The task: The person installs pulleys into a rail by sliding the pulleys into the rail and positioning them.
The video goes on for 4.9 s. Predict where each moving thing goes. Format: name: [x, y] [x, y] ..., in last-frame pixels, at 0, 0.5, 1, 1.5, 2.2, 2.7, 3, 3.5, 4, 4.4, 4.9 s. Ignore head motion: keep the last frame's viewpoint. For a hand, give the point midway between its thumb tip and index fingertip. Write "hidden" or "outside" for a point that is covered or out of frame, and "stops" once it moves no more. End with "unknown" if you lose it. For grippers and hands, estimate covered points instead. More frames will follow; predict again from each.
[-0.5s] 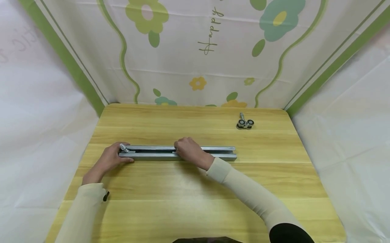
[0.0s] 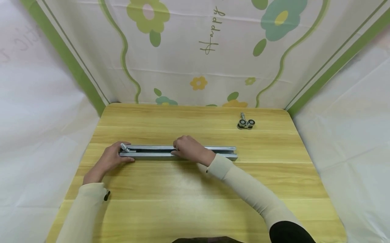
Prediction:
metal roller pulley with bolt: [246, 123] [246, 123] [246, 123] [244, 123] [242, 123] [244, 124] [245, 126] [247, 130] [246, 131] [247, 132] [247, 135]
right hand: [174, 153] [195, 123] [242, 113] [244, 117] [245, 116] [247, 118] [248, 118] [252, 125] [251, 127] [251, 129] [251, 131]

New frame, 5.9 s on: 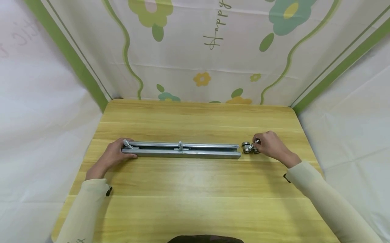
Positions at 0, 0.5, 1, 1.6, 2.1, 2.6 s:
metal roller pulley with bolt: [250, 147] [248, 150] [246, 152] [243, 151] [238, 150] hidden
right hand: [254, 144] [252, 148] [248, 149] [244, 150] [238, 149] unknown

